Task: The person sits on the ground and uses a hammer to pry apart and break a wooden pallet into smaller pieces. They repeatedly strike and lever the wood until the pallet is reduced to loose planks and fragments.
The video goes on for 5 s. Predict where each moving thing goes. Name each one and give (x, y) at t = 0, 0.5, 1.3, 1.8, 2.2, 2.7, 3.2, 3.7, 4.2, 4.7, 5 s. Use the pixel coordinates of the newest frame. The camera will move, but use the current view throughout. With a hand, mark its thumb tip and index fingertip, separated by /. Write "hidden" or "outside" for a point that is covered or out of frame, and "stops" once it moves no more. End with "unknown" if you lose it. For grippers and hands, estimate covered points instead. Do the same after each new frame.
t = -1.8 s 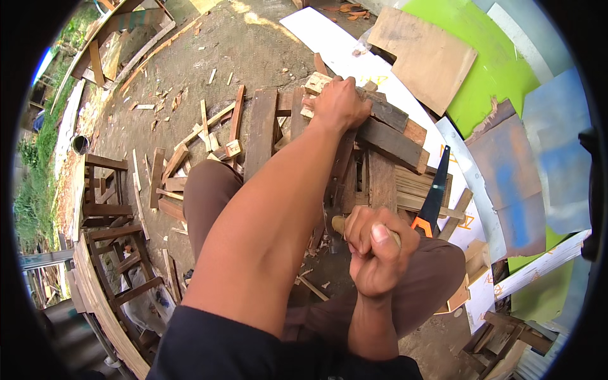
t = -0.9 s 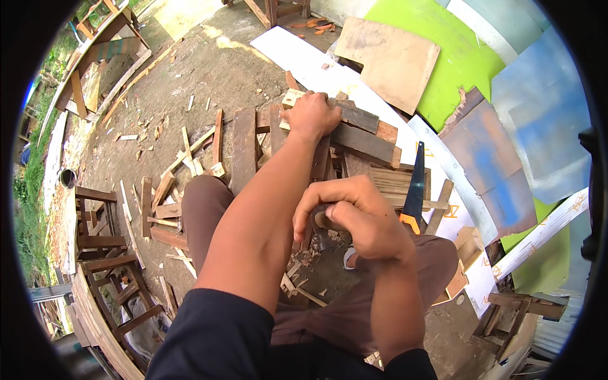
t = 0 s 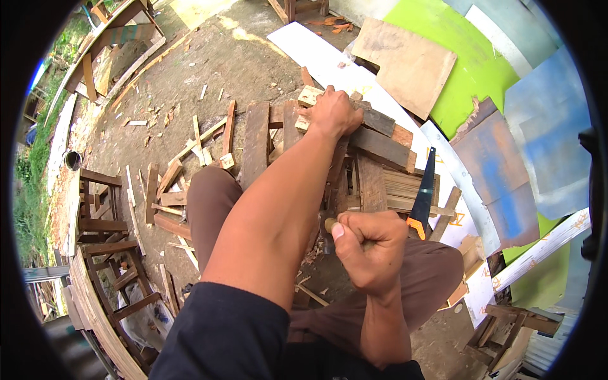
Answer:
claw hammer with wooden handle: (332, 226) (328, 235) (329, 282) (358, 293) (389, 275) (365, 240) (368, 186) (359, 165) (347, 159) (354, 172) (349, 171)
reddish-brown plank with nails: (336, 166) (333, 167) (336, 170) (339, 165) (338, 150) (338, 150) (347, 157) (347, 155) (346, 155) (348, 156) (354, 156)
left hand: (356, 111)/(342, 105) (355, 109)/(340, 105) (327, 82)/(312, 90) (333, 82)/(317, 78) (368, 234)/(373, 215) (355, 205)/(355, 205) (340, 135)/(321, 99) (343, 136)/(329, 98) (343, 135)/(328, 98) (350, 123)/(328, 97) (355, 95)/(330, 82)
right hand: (332, 227)/(360, 253) (319, 259)/(350, 281) (315, 318)/(330, 331) (368, 337)/(382, 344) (443, 325)/(436, 330) (447, 200)/(418, 240) (376, 103)/(391, 137) (343, 88)/(365, 113) (337, 74)/(352, 98) (372, 96)/(381, 125) (364, 100)/(374, 127)

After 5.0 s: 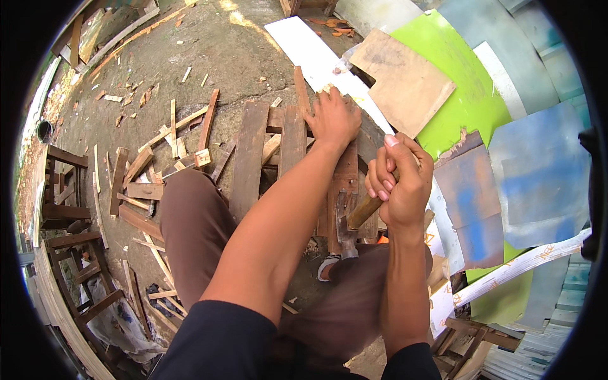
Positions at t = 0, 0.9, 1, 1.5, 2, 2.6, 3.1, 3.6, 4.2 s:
claw hammer with wooden handle: (363, 211) (342, 274) (348, 273) (351, 280) (332, 315) (333, 317) (355, 318) (386, 291) (372, 202)
left hand: (358, 112)/(334, 93) (353, 107)/(330, 95) (356, 108)/(332, 96) (325, 205)/(353, 197) (308, 250)/(324, 246) (314, 251)/(320, 247) (309, 261)/(308, 253) (319, 166)/(322, 153) (340, 166)/(348, 128)
right hand: (392, 139)/(396, 170) (317, 332)/(338, 336) (325, 334)/(346, 335) (341, 329)/(354, 328) (356, 348)/(355, 345) (369, 354)/(367, 350) (394, 337)/(388, 342) (451, 273)/(440, 296) (390, 115)/(400, 143)

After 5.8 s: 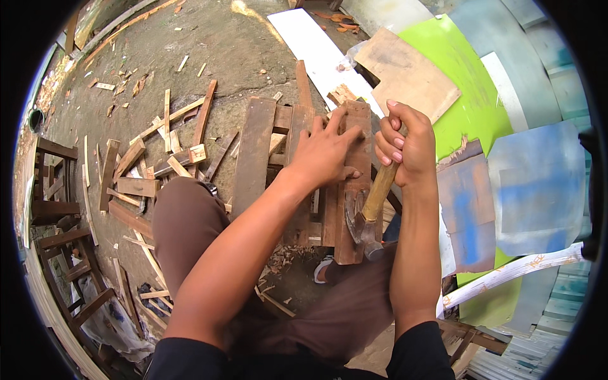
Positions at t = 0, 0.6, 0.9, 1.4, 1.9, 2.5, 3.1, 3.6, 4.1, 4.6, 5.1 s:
claw hammer with wooden handle: (377, 195) (385, 192) (393, 198) (378, 244) (360, 268) (337, 284) (330, 289) (358, 295) (355, 296) (334, 306) (356, 292)
reddish-brown plank with nails: (354, 182) (355, 181) (358, 179) (339, 200) (340, 215) (343, 215) (334, 216) (313, 226) (319, 232) (319, 236) (323, 231)
left hand: (349, 174)/(355, 134) (351, 176)/(357, 128) (355, 177)/(360, 129) (371, 147)/(356, 118) (354, 149)/(341, 143) (350, 148)/(346, 148) (345, 140)/(331, 146) (309, 163)/(284, 171) (322, 184)/(298, 191) (320, 184)/(303, 186) (323, 177)/(305, 183)
right hand: (392, 98)/(400, 124) (437, 124)/(433, 141) (462, 143)/(452, 162) (444, 184)/(435, 209) (416, 217)/(411, 245) (374, 268)/(376, 289) (327, 287)/(342, 303) (388, 263)/(392, 279) (385, 271)/(379, 286) (349, 316)/(343, 315) (407, 255)/(382, 274)

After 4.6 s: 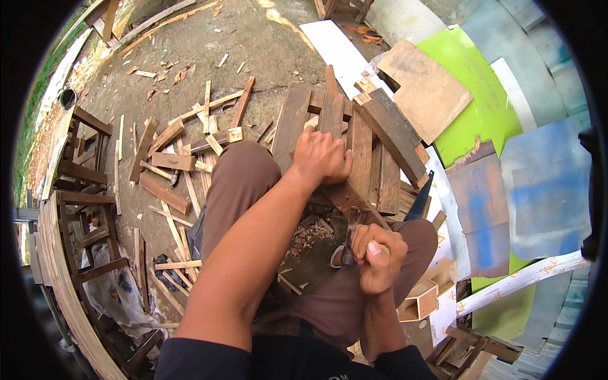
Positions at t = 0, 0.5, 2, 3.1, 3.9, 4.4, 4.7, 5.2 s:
claw hammer with wooden handle: (355, 239) (375, 226) (389, 200) (379, 202) (371, 223) (364, 238) (361, 243) (357, 249)
left hand: (345, 153)/(331, 156) (348, 148)/(332, 154) (361, 121)/(337, 112) (352, 120)/(335, 117) (346, 121)/(335, 118) (346, 121)/(336, 119) (343, 121)/(331, 123) (346, 120)/(338, 116)
right hand: (369, 244)/(363, 254) (418, 186)/(398, 212) (421, 142)/(416, 170) (392, 175)/(390, 198) (354, 252)/(364, 258) (340, 285)/(354, 284) (336, 293)/(350, 289) (325, 306)/(339, 301)

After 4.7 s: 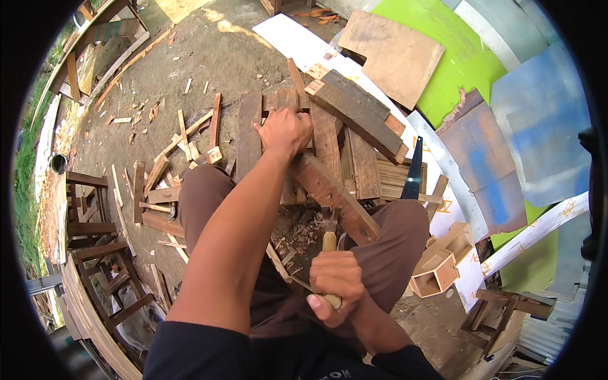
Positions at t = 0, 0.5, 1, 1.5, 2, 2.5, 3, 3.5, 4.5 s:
claw hammer with wooden handle: (330, 243) (330, 248) (345, 266) (338, 274) (376, 239) (347, 168) (341, 197) (352, 191) (351, 192)
left hand: (302, 116)/(294, 120) (304, 113)/(299, 111) (301, 94)/(297, 88) (320, 220)/(324, 213) (311, 143)/(290, 121) (324, 153)/(302, 120) (317, 123)/(296, 108) (322, 100)/(302, 94) (320, 114)/(298, 92)
right hand: (311, 297)/(326, 291) (306, 310)/(323, 303) (342, 316)/(349, 310) (364, 304)/(357, 303) (428, 178)/(419, 214) (335, 93)/(352, 117) (376, 159)/(374, 190) (373, 147)/(370, 173) (345, 179)/(355, 196)

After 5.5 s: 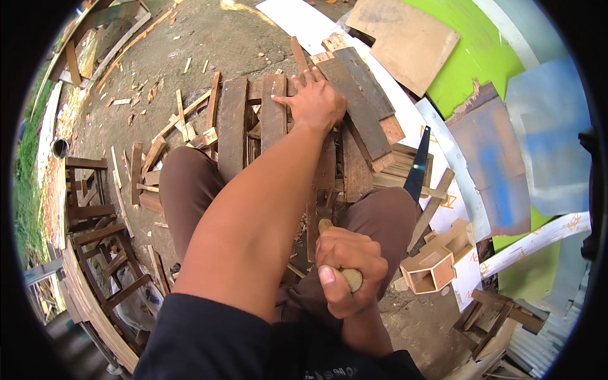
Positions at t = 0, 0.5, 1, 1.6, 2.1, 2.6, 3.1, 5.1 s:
claw hammer with wooden handle: (327, 229) (340, 229) (335, 199) (335, 234) (334, 213) (327, 237) (333, 238) (359, 282)
reddish-brown plank with nails: (324, 176) (323, 171) (328, 167) (327, 171) (329, 169) (328, 169) (313, 162) (318, 150)
left hand: (328, 97)/(309, 69) (315, 95)/(305, 81) (308, 105)/(299, 99) (317, 106)/(304, 100) (317, 106)/(304, 100) (317, 106)/(302, 99) (317, 111)/(300, 104) (328, 226)/(345, 218)
right hand: (316, 266)/(329, 269) (367, 219)/(362, 222) (330, 103)/(343, 140) (366, 200)/(366, 241) (356, 122)/(367, 170) (359, 212)/(358, 250) (296, 271)/(327, 284) (400, 326)/(401, 331)

